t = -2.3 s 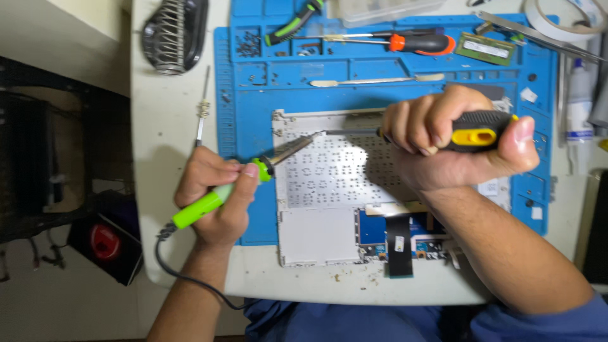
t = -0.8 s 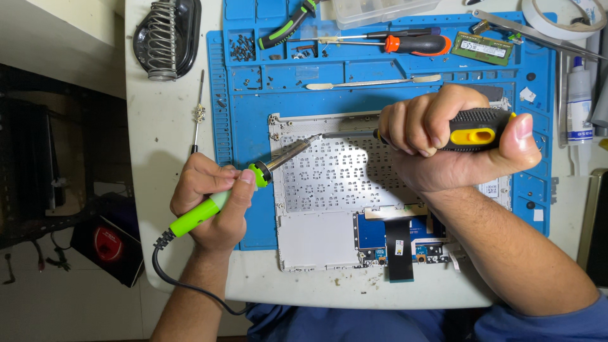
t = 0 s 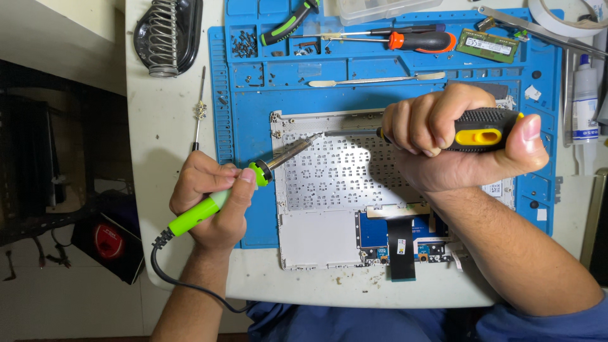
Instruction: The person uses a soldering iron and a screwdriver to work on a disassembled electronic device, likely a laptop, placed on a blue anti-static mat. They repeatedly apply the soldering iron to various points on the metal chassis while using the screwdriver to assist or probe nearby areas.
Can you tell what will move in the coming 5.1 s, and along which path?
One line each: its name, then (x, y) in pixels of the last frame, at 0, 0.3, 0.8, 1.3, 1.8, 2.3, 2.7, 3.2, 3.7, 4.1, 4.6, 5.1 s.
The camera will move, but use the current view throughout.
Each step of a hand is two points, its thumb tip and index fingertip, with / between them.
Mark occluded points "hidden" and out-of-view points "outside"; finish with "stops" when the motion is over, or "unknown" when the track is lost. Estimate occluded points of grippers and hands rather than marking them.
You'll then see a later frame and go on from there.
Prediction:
green soldering iron: (242, 185) (243, 184) (240, 184) (239, 183) (243, 182) (239, 181) (240, 180) (240, 180) (240, 180) (242, 180) (241, 180) (207, 188)
left hand: (246, 173)/(227, 189) (247, 172)/(227, 188) (243, 172)/(224, 188) (242, 171)/(223, 187) (246, 169)/(227, 186) (243, 169)/(224, 187) (243, 169)/(224, 185) (243, 167)/(225, 184) (243, 168)/(224, 184) (246, 168)/(227, 184) (243, 167)/(224, 184) (200, 177)/(184, 198)

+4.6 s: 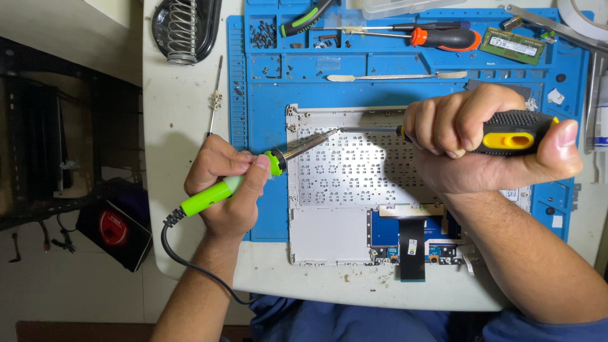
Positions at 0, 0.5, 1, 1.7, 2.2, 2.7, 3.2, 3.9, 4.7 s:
green soldering iron: (257, 172) (223, 179) (224, 178) (227, 178) (222, 178) (211, 181) (216, 180) (268, 179) (270, 179)
black and yellow screwdriver: (485, 132) (482, 135) (487, 130) (490, 131) (494, 122) (564, 143) (527, 154) (505, 169) (521, 162)
left hand: (259, 160)/(240, 175) (216, 168)/(199, 188) (218, 168)/(204, 187) (219, 167)/(205, 187) (214, 166)/(200, 187) (199, 168)/(182, 188) (208, 172)/(187, 185) (269, 169)/(248, 184) (268, 166)/(249, 182)
right hand: (568, 132)/(470, 143) (565, 135)/(466, 152) (573, 130)/(470, 148) (573, 131)/(471, 149) (577, 116)/(479, 138) outside/(541, 154) outside/(509, 166) (603, 187)/(484, 191) outside/(496, 180)

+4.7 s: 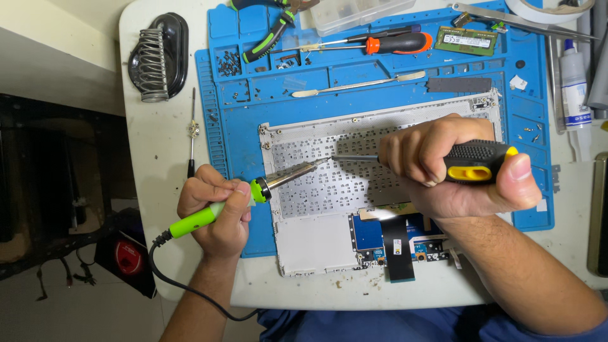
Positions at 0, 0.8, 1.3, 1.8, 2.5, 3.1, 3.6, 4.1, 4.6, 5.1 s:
black and yellow screwdriver: (447, 161) (444, 166) (440, 166) (416, 150) (417, 140) (413, 141) (408, 142) (409, 140) stops
right hand: (515, 163)/(437, 178) (510, 173)/(435, 184) (508, 175)/(431, 188) (465, 146)/(409, 169) (471, 128)/(413, 159) (464, 133)/(411, 163) (459, 133)/(406, 163) (459, 131)/(411, 159) (462, 128)/(412, 158) (465, 129)/(412, 158)

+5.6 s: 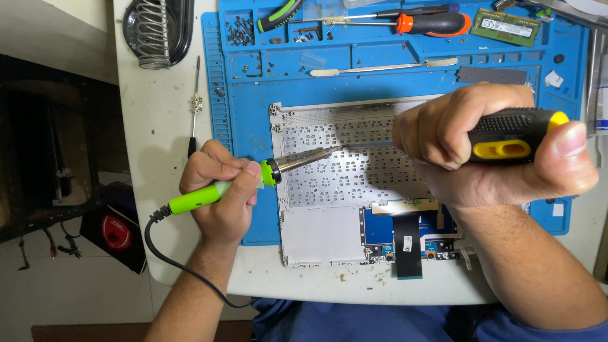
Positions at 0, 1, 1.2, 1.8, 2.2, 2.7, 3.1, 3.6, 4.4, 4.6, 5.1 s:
green soldering iron: (251, 179) (251, 179) (251, 178) (253, 179) (225, 174) stops
black and yellow screwdriver: (471, 137) (471, 137) (470, 138) (469, 141) (474, 139) (480, 130) (479, 132) (479, 133) (493, 142) (497, 147) (476, 153)
left hand: (252, 166)/(229, 182) (252, 167)/(229, 182) (252, 166)/(228, 181) (253, 167)/(230, 183) (217, 164)/(197, 182) (216, 163)/(199, 181) (216, 164)/(197, 181) (216, 164)/(199, 181) (216, 160)/(199, 180) stops
right hand: (564, 128)/(459, 156) (565, 134)/(463, 155) (567, 137)/(461, 156) (563, 139)/(459, 157) (568, 132)/(462, 161) (574, 122)/(464, 159) (576, 126)/(465, 161) (569, 131)/(463, 161) (600, 140)/(474, 163) (601, 148)/(477, 164) (573, 160)/(462, 173)

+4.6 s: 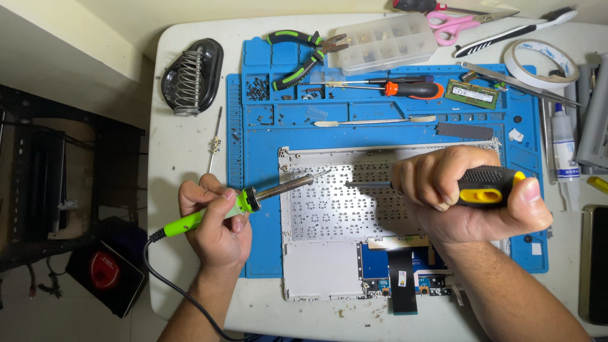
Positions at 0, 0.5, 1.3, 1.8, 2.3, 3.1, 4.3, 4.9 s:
green soldering iron: (237, 204) (238, 205) (236, 200) (238, 201) (241, 204) (270, 215) stops
black and yellow screwdriver: (460, 186) (444, 190) (469, 182) (501, 209) (485, 210) (474, 209) (467, 200) (463, 199)
left hand: (228, 194)/(211, 209) (232, 194)/(212, 211) (228, 191)/(211, 206) (228, 192)/(210, 206) (232, 195)/(215, 207) (267, 205)/(250, 218) stops
right hand: (525, 186)/(449, 200) (504, 194)/(437, 207) (536, 181)/(456, 197) (584, 215)/(487, 220) (560, 217)/(473, 221) (541, 219)/(460, 226) (530, 206)/(453, 220) (527, 202)/(454, 219)

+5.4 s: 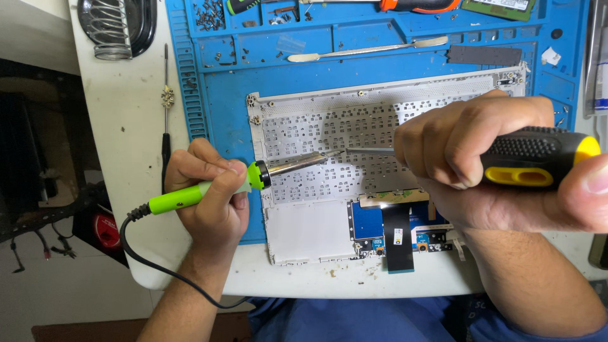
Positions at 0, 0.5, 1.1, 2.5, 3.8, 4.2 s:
right hand: (604, 187)/(469, 180) (580, 193)/(471, 179) (581, 205)/(473, 176) (567, 212)/(471, 179) (599, 184)/(474, 181) (590, 176)/(477, 178)

